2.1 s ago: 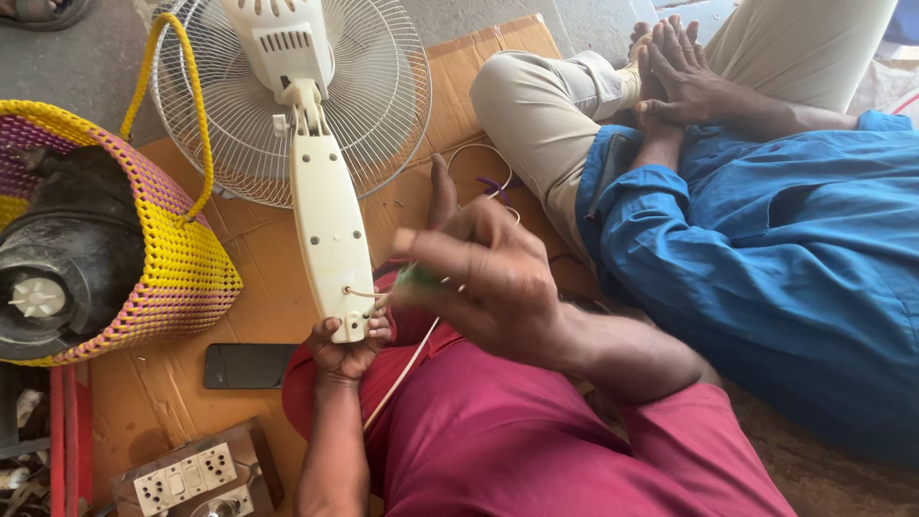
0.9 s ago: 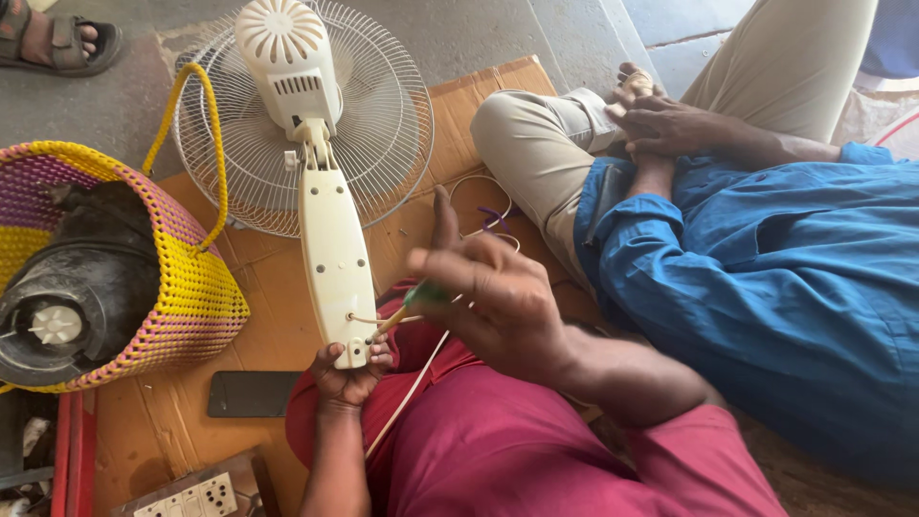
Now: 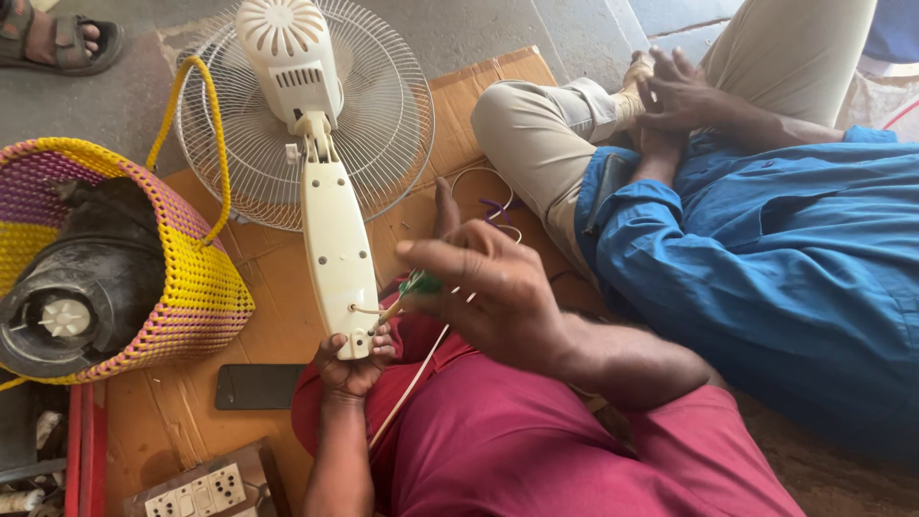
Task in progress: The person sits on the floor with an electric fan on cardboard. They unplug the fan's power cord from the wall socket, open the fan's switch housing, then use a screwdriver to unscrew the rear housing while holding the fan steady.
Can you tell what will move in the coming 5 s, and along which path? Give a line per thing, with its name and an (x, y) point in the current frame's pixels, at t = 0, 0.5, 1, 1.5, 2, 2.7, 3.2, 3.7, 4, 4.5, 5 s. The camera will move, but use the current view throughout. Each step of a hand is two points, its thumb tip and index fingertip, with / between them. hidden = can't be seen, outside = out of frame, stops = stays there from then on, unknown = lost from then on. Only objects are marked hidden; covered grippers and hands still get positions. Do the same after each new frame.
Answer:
white electric fan: (322, 155) (320, 154) (320, 159) (323, 162) (325, 168) (305, 265) (328, 248) (334, 202) (332, 187) (329, 197) (347, 182)
green-handled screwdriver: (409, 293) (409, 291) (403, 306) (403, 299) (406, 292) (570, 185) (377, 270) (379, 260) (380, 254) (382, 243) (395, 141)
left hand: (339, 334)/(375, 300) (338, 333)/(380, 301) (335, 336)/(377, 299) (341, 336)/(381, 303) (339, 329)/(373, 296) (266, 343)/(323, 311) (299, 361)/(339, 325) (308, 362)/(333, 328) (308, 361)/(335, 326) (316, 358)/(333, 327) (405, 322)/(398, 315)
right hand: (411, 317)/(393, 274) (417, 306)/(397, 264) (430, 327)/(416, 309) (441, 320)/(427, 287) (432, 298)/(417, 252) (509, 130)/(506, 91) (370, 304)/(390, 287) (337, 317)/(333, 300) (334, 322)/(323, 306) (381, 250)/(385, 245) (386, 163)/(386, 156)

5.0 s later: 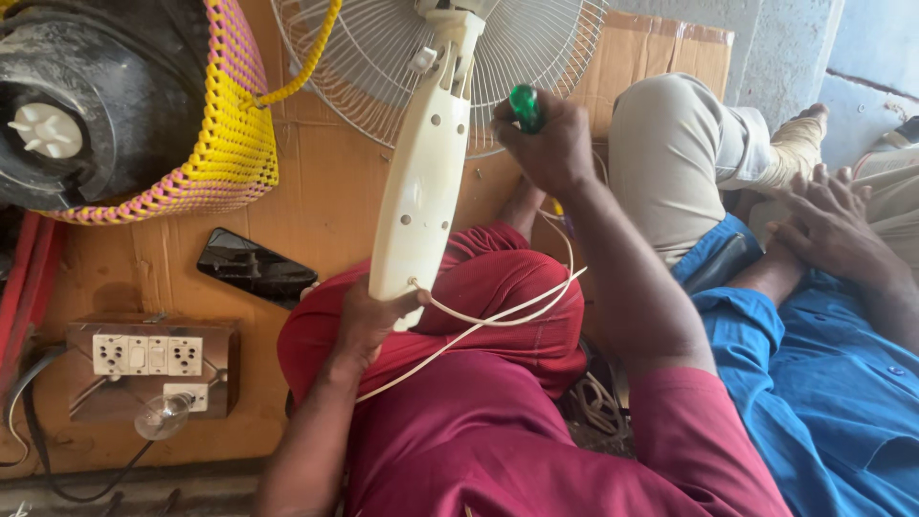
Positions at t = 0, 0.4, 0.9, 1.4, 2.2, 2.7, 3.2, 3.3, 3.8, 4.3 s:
white electric fan: (438, 108) (455, 111) (455, 113) (454, 113) (453, 112) (453, 112) (452, 116) (453, 120) (452, 102) (442, 90)
green-handled screwdriver: (524, 106) (507, 132) (503, 142) (733, 117) (683, 143) (637, 173) (656, 147) (656, 139) (655, 127) (623, 122)
small metal screw: hidden (472, 140) (475, 140) (475, 138) (477, 141) (476, 144) (475, 154) (476, 157) (472, 175) (475, 179)
left hand: (423, 298)/(417, 278) (447, 308)/(449, 288) (445, 307)/(448, 289) (447, 309)/(449, 287) (446, 308)/(449, 286) (444, 308)/(449, 287) (449, 311)/(450, 288) (450, 313)/(450, 289) (446, 299)/(446, 278) (440, 290)/(443, 269)
right hand: (498, 126)/(504, 116) (481, 137)/(488, 133) (481, 152)/(487, 139) (749, 141)/(804, 80) (701, 167)/(842, 118) (674, 206)/(791, 143) (728, 140)/(793, 111) (731, 140)/(777, 124) (728, 93)/(775, 77) (661, 84)/(773, 21)

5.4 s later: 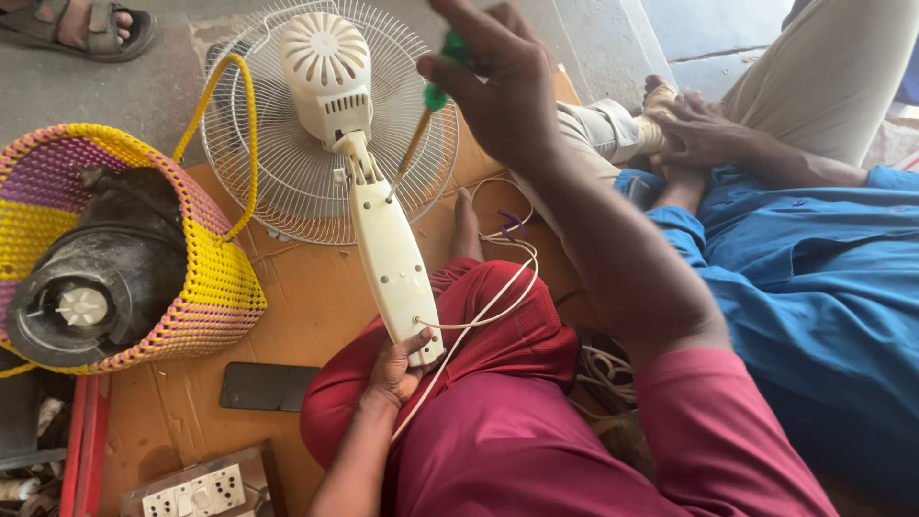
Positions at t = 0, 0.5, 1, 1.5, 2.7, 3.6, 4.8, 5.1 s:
green-handled screwdriver: (432, 101) (431, 113) (456, 96) (458, 95) (452, 99) (417, 114) (427, 111) (428, 105)
right hand: (434, 73)/(444, 6) (428, 76)/(435, 18) (466, 52)/(490, 26) (462, 54)/(480, 28) (455, 56)/(477, 35) (421, 93)/(422, 55) (423, 90)/(419, 10) (425, 77)/outside

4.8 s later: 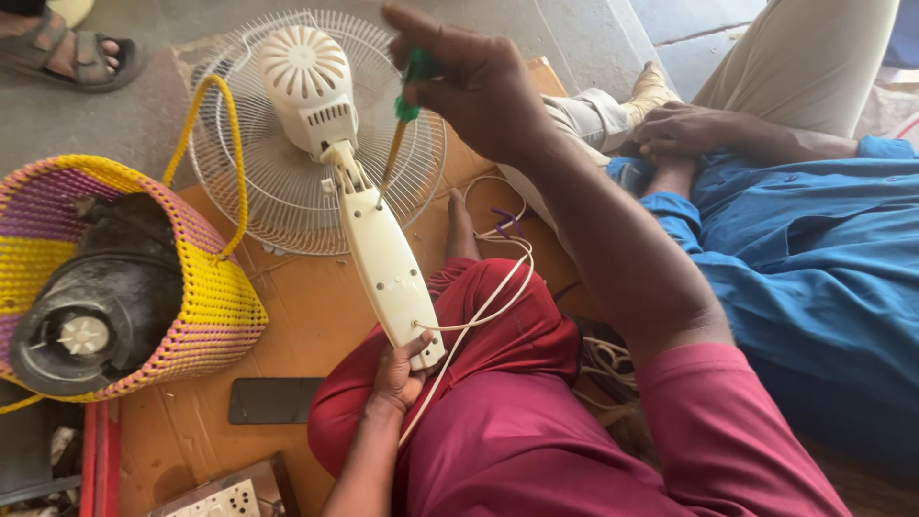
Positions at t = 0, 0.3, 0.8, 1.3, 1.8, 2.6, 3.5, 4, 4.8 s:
white electric fan: (350, 180) (350, 179) (352, 180) (337, 182) (340, 183) (340, 187) (340, 188) (329, 182) (327, 180)
green-handled screwdriver: (406, 112) (407, 106) (414, 113) (430, 103) (407, 108) (417, 110) (439, 112) (429, 118) (416, 117)
small metal screw: (379, 207) (379, 206) (384, 206) (388, 205) (392, 204) (389, 208) (396, 209) stops
left hand: (429, 331)/(422, 314) (430, 331)/(422, 313) (426, 333)/(419, 315) (417, 336)/(411, 319) (417, 338)/(412, 321) (420, 343)/(412, 324) (416, 346)/(409, 326) (407, 347)/(401, 329) (406, 350)/(401, 332)
right hand: (401, 91)/(389, 12) (403, 79)/(405, 1) (410, 78)/outside (421, 54)/outside (393, 77)/(413, 2) (403, 74)/(425, 9) (422, 71)/(456, 7) (401, 74)/(452, 3) (403, 120)/(428, 25)

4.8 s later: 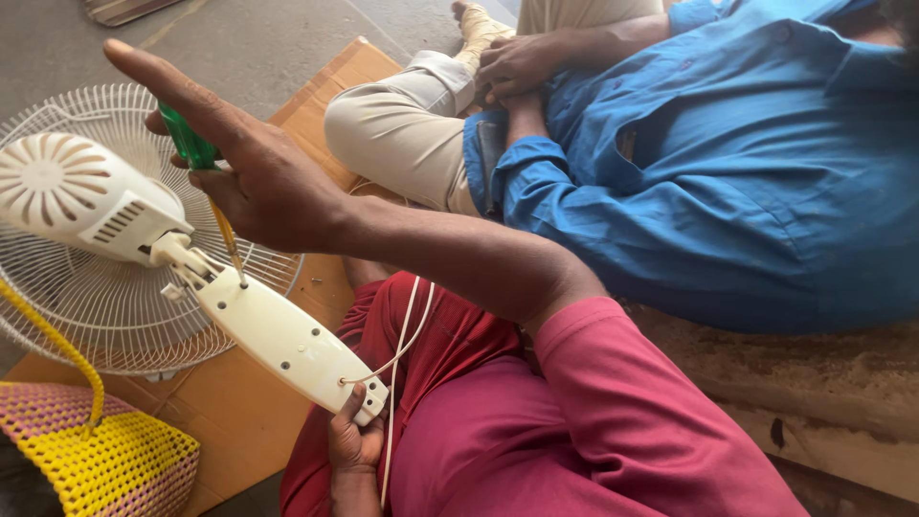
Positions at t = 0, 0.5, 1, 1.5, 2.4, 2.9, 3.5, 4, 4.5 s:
white electric fan: (187, 263) (200, 266) (202, 261) (234, 262) (244, 270) (223, 263) (217, 253) stops
green-handled screwdriver: (208, 180) (197, 170) (188, 176) (211, 158) (242, 164) (232, 190) (214, 165) stops
small metal screw: (244, 284) (233, 287) (229, 284) (174, 271) (162, 247) (187, 267) (216, 283) (230, 285) (232, 284)
left hand: (360, 387)/(349, 370) (368, 380)/(357, 364) (368, 376)/(356, 362) (386, 376)/(374, 360) (392, 380)/(381, 364) (385, 379)/(374, 362) (383, 371)/(370, 353) stops
right hand: (202, 185)/(149, 78) (173, 183)/(109, 64) (158, 175)/(112, 71) (234, 151)/(215, 107) (278, 163)/(249, 31) (264, 177)/(237, 91) (221, 143)/(193, 97) (191, 129)/(173, 42) (196, 136)/(188, 71)

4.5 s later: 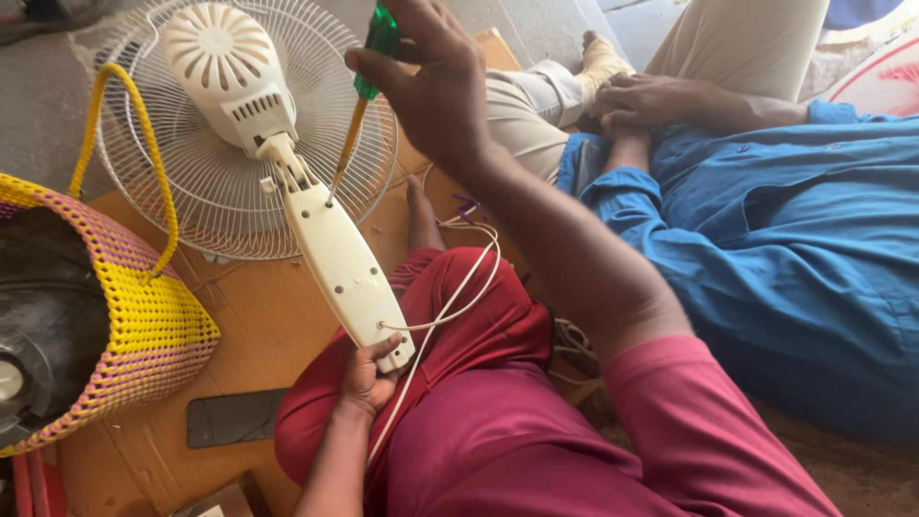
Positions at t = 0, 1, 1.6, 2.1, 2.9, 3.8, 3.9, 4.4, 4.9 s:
green-handled screwdriver: (365, 90) (332, 101) (348, 89) (369, 82) (363, 82) (363, 86) (356, 95) (376, 79) (370, 78)
right hand: (357, 60)/(377, 2) (323, 75)/outside (347, 68)/outside (362, 47)/outside (361, 38)/(373, 19) (360, 56)/outside (361, 71)/outside (372, 36)/outside (379, 56)/outside

